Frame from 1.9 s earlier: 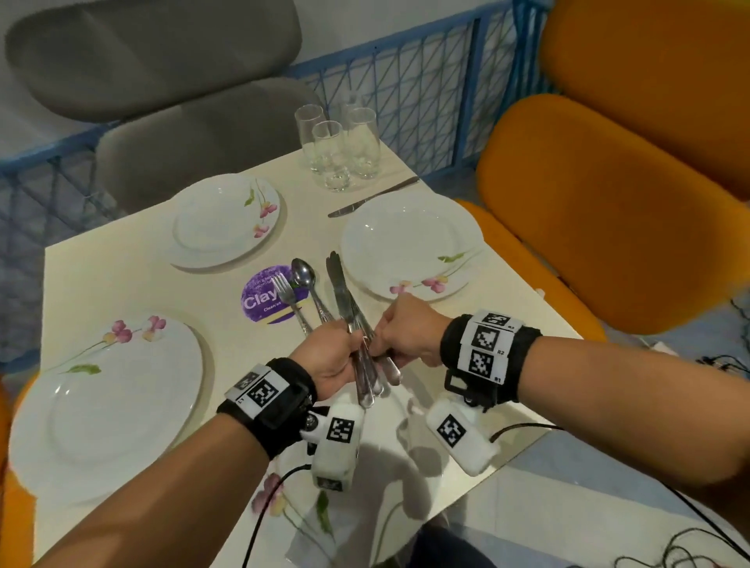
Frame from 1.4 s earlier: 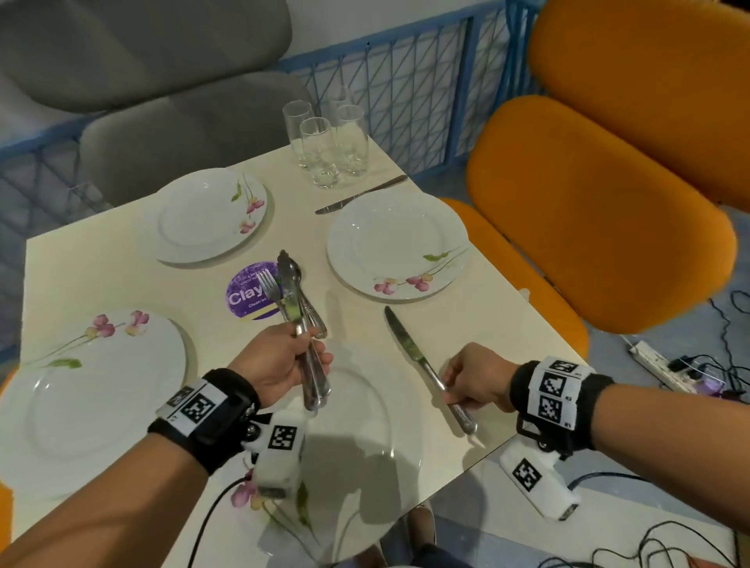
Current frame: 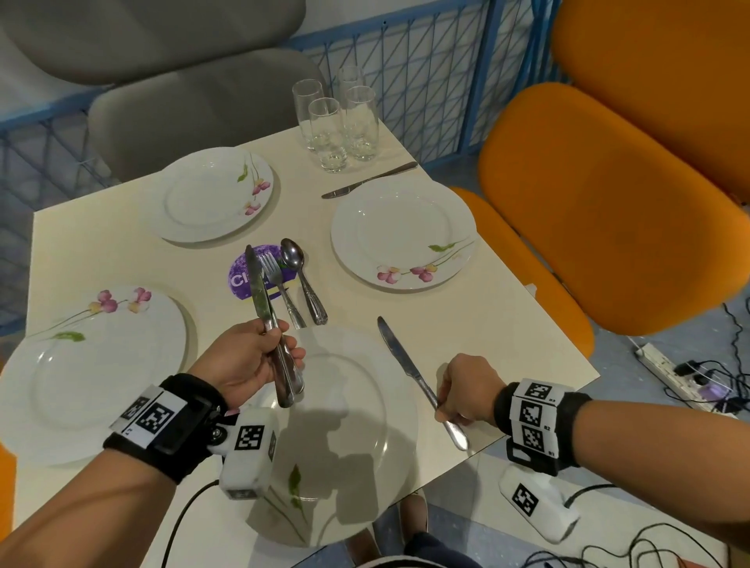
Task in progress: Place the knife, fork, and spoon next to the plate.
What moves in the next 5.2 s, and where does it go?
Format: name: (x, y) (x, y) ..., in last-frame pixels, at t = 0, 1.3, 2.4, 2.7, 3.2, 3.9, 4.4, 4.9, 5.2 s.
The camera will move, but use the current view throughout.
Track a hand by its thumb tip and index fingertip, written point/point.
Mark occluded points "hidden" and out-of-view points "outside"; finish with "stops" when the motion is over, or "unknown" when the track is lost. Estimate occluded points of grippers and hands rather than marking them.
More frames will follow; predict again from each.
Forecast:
silver table knife: (421, 382) (410, 354) stops
silver table knife: hidden (150, 391) (146, 451) (145, 451) (141, 453) stops
silver table knife: (270, 324) (111, 418) outside outside outside outside outside outside outside
left hand: (276, 332)/(287, 331) (154, 427)/(161, 425) outside outside outside outside outside outside outside
right hand: (439, 420)/(443, 409) (156, 423)/(163, 424) (96, 498)/(88, 492) (92, 488)/(90, 482) (91, 487)/(82, 477) (64, 476)/(62, 482) (65, 477)/(78, 479) (59, 479)/(71, 480) (58, 480)/(70, 480)

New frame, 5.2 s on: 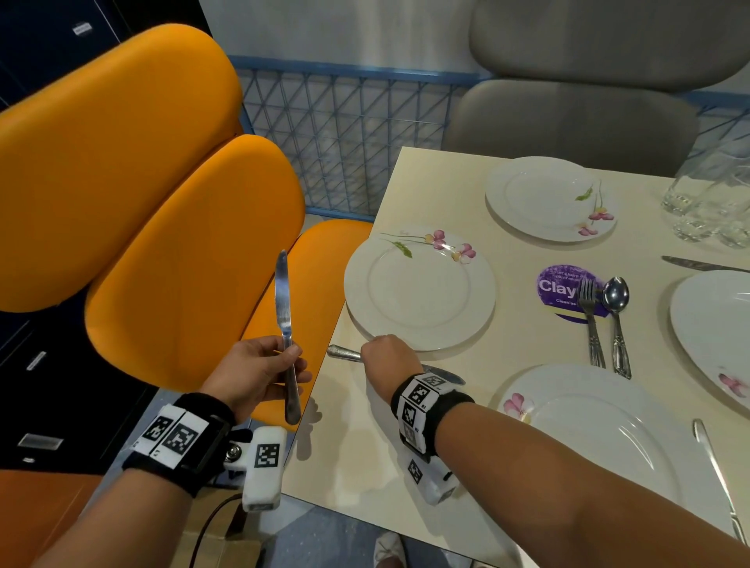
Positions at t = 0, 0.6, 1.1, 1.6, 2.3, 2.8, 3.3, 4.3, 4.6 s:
silver table knife: (395, 364) (395, 364) (395, 366) (431, 364) stops
silver table knife: (287, 336) (299, 337) (306, 335) (401, 297) (500, 255) (476, 190) hidden hidden hidden
left hand: (298, 351)/(301, 356) (310, 348)/(313, 356) (316, 346)/(320, 354) (383, 335)/(399, 328) (480, 280)/(470, 241) (421, 232)/(406, 218) unknown
right hand: (375, 351)/(372, 355) (376, 352)/(372, 355) (378, 354)/(372, 356) (410, 324)/(402, 327) (491, 258)/(477, 263) (484, 189)/(472, 191) unknown

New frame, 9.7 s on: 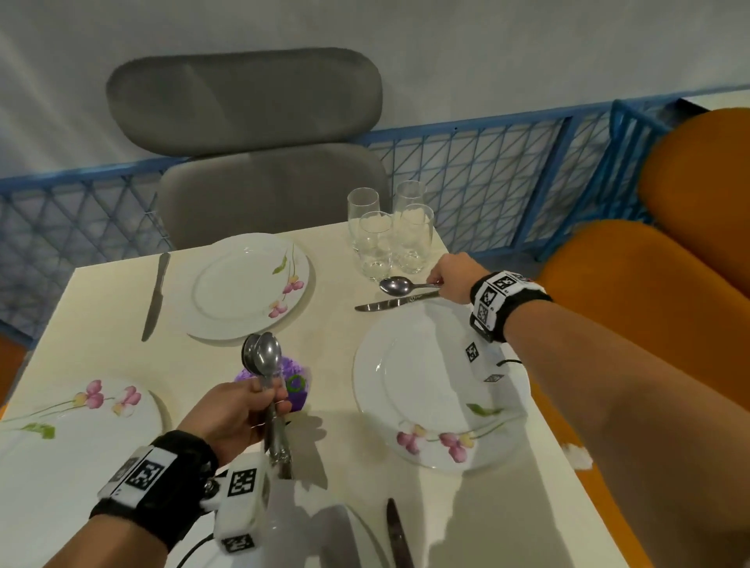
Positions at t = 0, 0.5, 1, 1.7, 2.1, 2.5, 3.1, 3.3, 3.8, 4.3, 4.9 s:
silver spoon: hidden hidden hidden hidden hidden hidden hidden (337, 400) (380, 488) outside outside
silver spoon: (268, 396) (262, 389) (261, 386) (260, 386) (261, 387) (263, 387) (325, 388) (329, 402) (322, 473) (287, 486) (281, 488)
left hand: (270, 398)/(284, 392) (265, 391)/(277, 385) (266, 385)/(277, 376) (265, 385)/(277, 378) (266, 387)/(277, 377) (268, 387)/(279, 378) (327, 392)/(333, 388) (342, 406)/(341, 401) (332, 476)/(338, 469) (294, 489)/(302, 481) (288, 491)/(298, 479)
right hand: (447, 285)/(431, 291) (435, 276)/(422, 279) (427, 282)/(420, 280) (438, 283)/(431, 282) (443, 280)/(435, 279) (441, 280)/(434, 279) (369, 365)/(362, 361) (349, 412)/(348, 409) (383, 511)/(388, 509) outside outside

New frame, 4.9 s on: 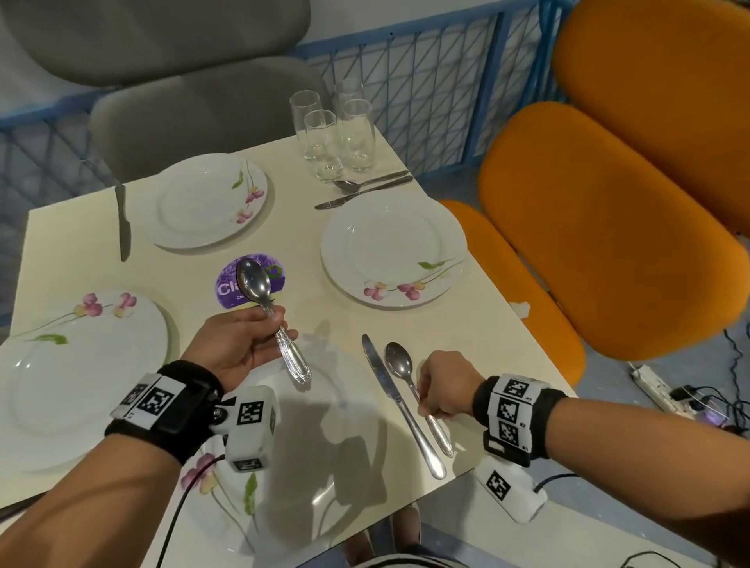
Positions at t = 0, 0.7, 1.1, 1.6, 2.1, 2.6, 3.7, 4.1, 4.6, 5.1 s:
silver spoon: (417, 395) (422, 402) (424, 402) (408, 365) stops
silver spoon: hidden hidden hidden hidden (101, 471) (58, 528) (75, 525) (70, 519) (67, 509) (68, 508)
silver spoon: (274, 321) (271, 325) (265, 333) (240, 369) (87, 498) outside outside outside outside outside
left hand: (280, 319)/(286, 314) (278, 324)/(282, 320) (272, 332)/(276, 327) (249, 363)/(251, 356) (102, 489)/(104, 457) outside outside outside outside outside
right hand: (424, 412)/(425, 405) (428, 420)/(429, 413) (429, 419)/(430, 418) (268, 353)/(274, 360) (84, 477)/(92, 483) (52, 534)/(36, 540) (35, 530)/(35, 542) (22, 529)/(40, 532) (18, 516)/(32, 517) (16, 516)/(32, 516)

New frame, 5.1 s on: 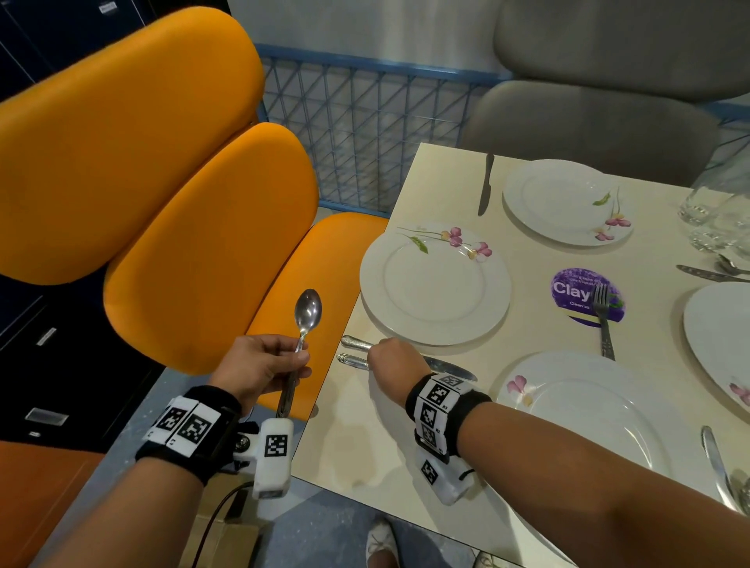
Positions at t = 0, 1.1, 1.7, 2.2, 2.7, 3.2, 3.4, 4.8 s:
silver spoon: (387, 371) (410, 379) (410, 379) hidden hidden hidden hidden hidden
silver spoon: (298, 351) (406, 318) (458, 290) (484, 178) hidden hidden hidden (485, 169)
left hand: (306, 359)/(307, 349) (401, 334)/(401, 301) (472, 295)/(466, 266) (426, 222)/(422, 207) unknown
right hand: (382, 356)/(380, 361) (423, 312)/(409, 317) (480, 280)/(476, 289) (492, 176)/(486, 180) unknown

